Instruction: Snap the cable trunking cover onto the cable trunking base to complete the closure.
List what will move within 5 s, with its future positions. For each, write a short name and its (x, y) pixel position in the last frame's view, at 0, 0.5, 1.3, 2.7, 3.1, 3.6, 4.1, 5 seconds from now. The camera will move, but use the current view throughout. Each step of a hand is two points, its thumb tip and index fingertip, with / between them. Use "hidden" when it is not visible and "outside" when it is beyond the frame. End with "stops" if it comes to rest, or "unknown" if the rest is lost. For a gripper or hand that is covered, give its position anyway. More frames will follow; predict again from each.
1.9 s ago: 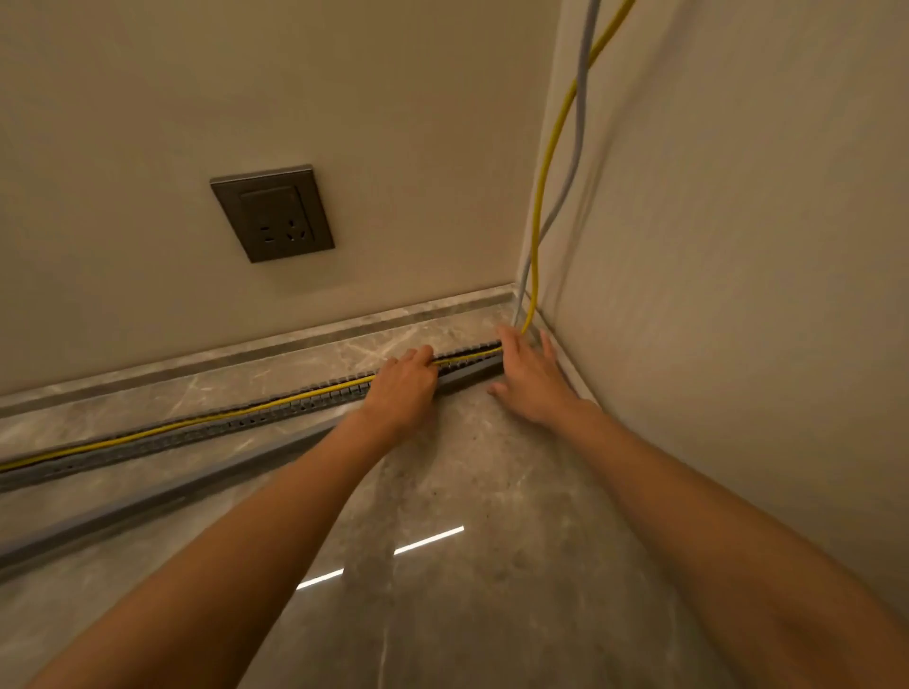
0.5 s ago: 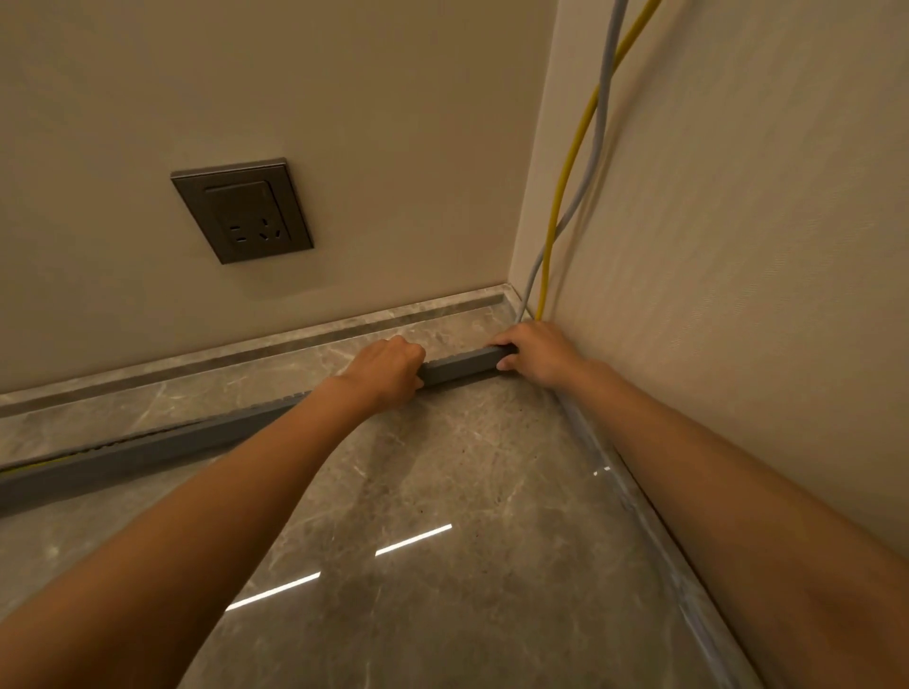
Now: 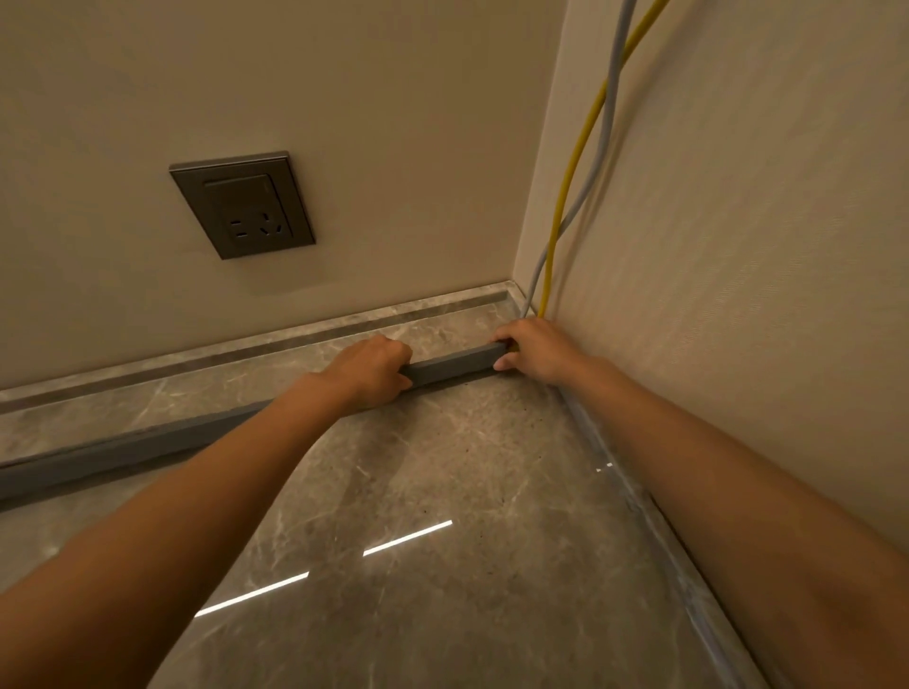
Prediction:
gray trunking cover strip: (213, 429) (222, 436) (261, 417) (275, 427) (275, 430) (276, 436) (267, 438) (229, 442)
gray slotted trunking base: (213, 423) (213, 423) (264, 406) (280, 410) (280, 411) (281, 415) (271, 417) (227, 423)
left hand: (408, 372)/(400, 372) (413, 376)/(409, 368) (448, 367)/(447, 349) (466, 374)/(452, 350) (467, 372)/(459, 353) (466, 377)/(461, 364) (463, 384)/(457, 365) (404, 398)/(404, 376)
right hand: (492, 366)/(486, 344) (497, 366)/(486, 342) (488, 371)/(496, 353) (502, 376)/(495, 353) (498, 382)/(489, 358) (499, 390)/(492, 363) (498, 386)/(492, 362) (435, 396)/(439, 376)

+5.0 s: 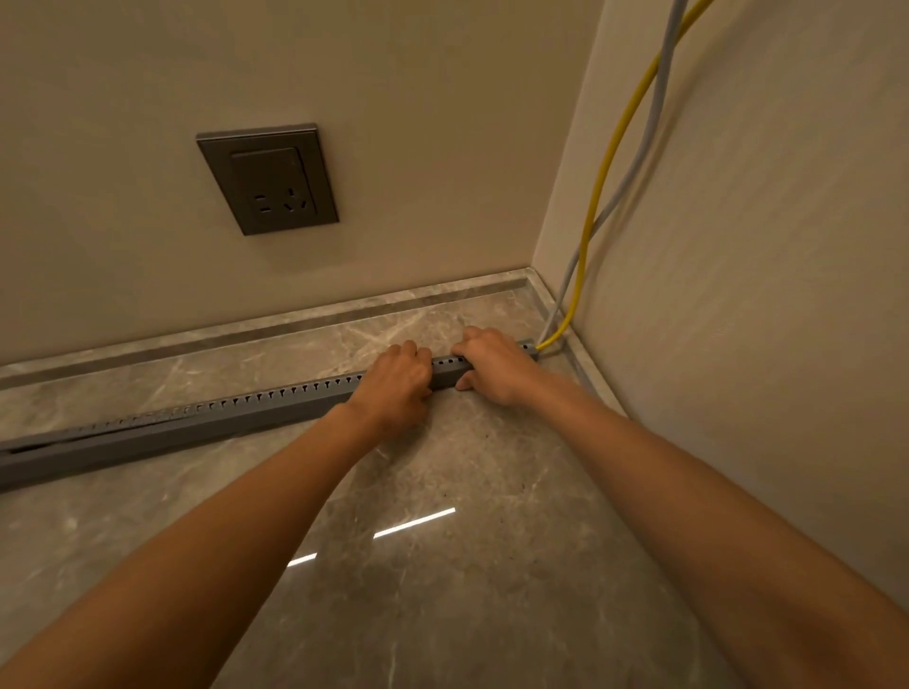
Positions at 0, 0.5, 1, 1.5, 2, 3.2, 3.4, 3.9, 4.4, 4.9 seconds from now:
gray trunking cover strip: (249, 420) (222, 422) (218, 419) (218, 421) (180, 429) (74, 456) (89, 452) (89, 452) (75, 458) (60, 459)
gray slotted trunking base: (249, 401) (222, 402) (218, 402) (217, 402) (178, 410) (76, 435) (90, 432) (88, 432) (75, 441) (61, 441)
left hand: (423, 381)/(423, 360) (398, 379)/(375, 367) (380, 374)/(366, 371) (360, 389)/(352, 366) (318, 404)/(308, 378) (234, 419)/(224, 399) (232, 420)/(225, 400) (231, 421)/(222, 403) (127, 443)/(128, 422) (124, 437)/(119, 418)
right hand: (454, 381)/(458, 361) (436, 378)/(428, 360) (400, 366)/(401, 359) (390, 388)/(398, 362) (387, 385)/(397, 360) (280, 414)/(302, 385) (261, 419)/(274, 391) (262, 418)/(282, 393) (160, 443)/(180, 413) (161, 443)/(179, 418)

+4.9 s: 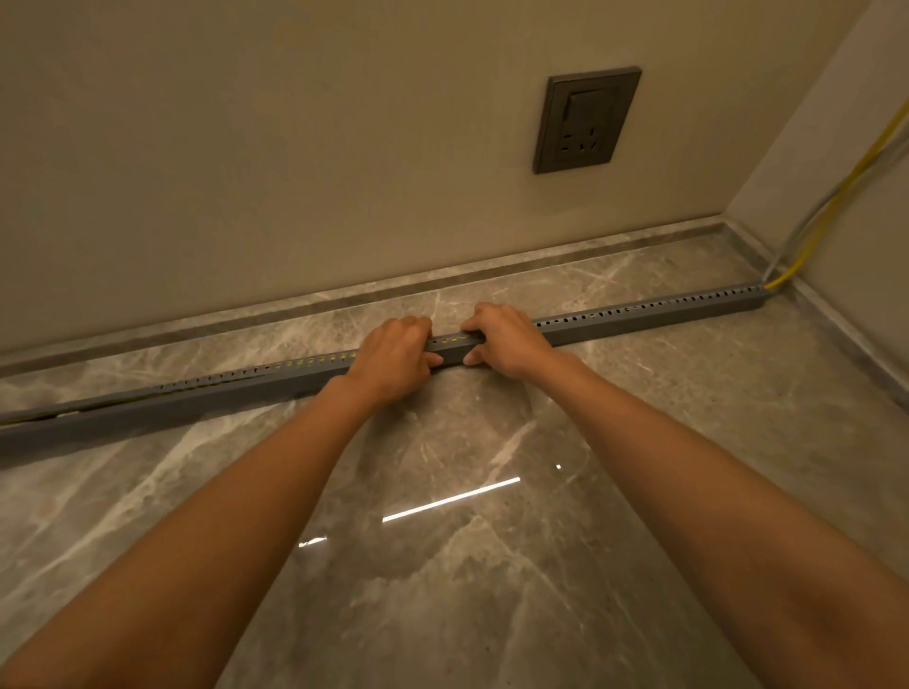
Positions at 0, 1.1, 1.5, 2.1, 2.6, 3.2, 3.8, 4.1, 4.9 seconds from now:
gray trunking cover strip: (384, 368) (369, 372) (353, 370) (339, 376) (352, 371) (346, 371) (240, 395) (234, 400) (192, 402)
gray slotted trunking base: (384, 354) (368, 356) (352, 357) (337, 361) (348, 354) (342, 353) (238, 376) (232, 380) (189, 383)
left hand: (438, 350)/(423, 337) (358, 373)/(354, 354) (281, 389)/(274, 372) (281, 384)/(278, 363) (187, 405)/(180, 388) (191, 399)/(182, 379) (87, 419)/(85, 397) (88, 416)/(91, 394) outside
right hand: (462, 357)/(465, 339) (379, 377)/(385, 355) (306, 390)/(313, 368) (304, 391)/(311, 372) (216, 407)/(237, 390) (222, 398)/(232, 380) (115, 419)/(139, 399) (125, 420)/(146, 401) (22, 428)/(44, 409)

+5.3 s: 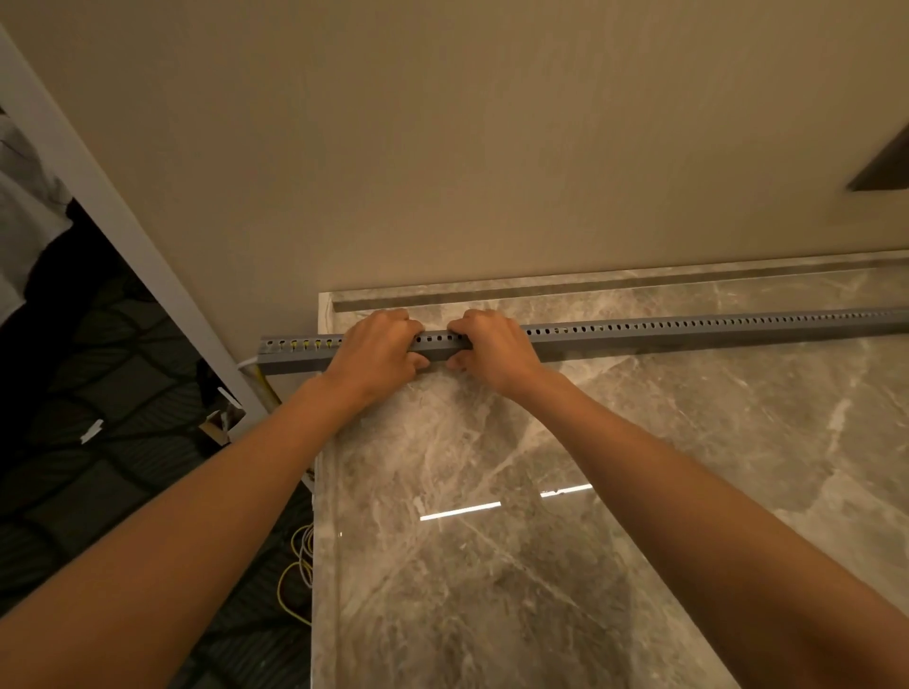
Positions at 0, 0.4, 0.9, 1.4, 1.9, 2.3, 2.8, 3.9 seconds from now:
gray trunking cover strip: (618, 345) (611, 345) (603, 346) (582, 347) (601, 347) (658, 342) (653, 337) (684, 289)
gray slotted trunking base: (618, 328) (610, 328) (602, 331) (580, 330) (600, 330) (660, 326) (655, 319) (684, 302)
left hand: (426, 352)/(418, 335) (344, 358)/(340, 330) (342, 350)/(338, 333) (291, 371)/(288, 344) (318, 355)/(308, 331) (478, 346)/(506, 313) (610, 336)/(614, 311) (633, 338)/(646, 317)
right hand: (454, 347)/(453, 338) (385, 355)/(395, 343) (381, 354)/(392, 344) (347, 356)/(354, 339) (372, 355)/(372, 335) (565, 339)/(564, 310) (699, 323)/(676, 308) (738, 298)/(739, 283)

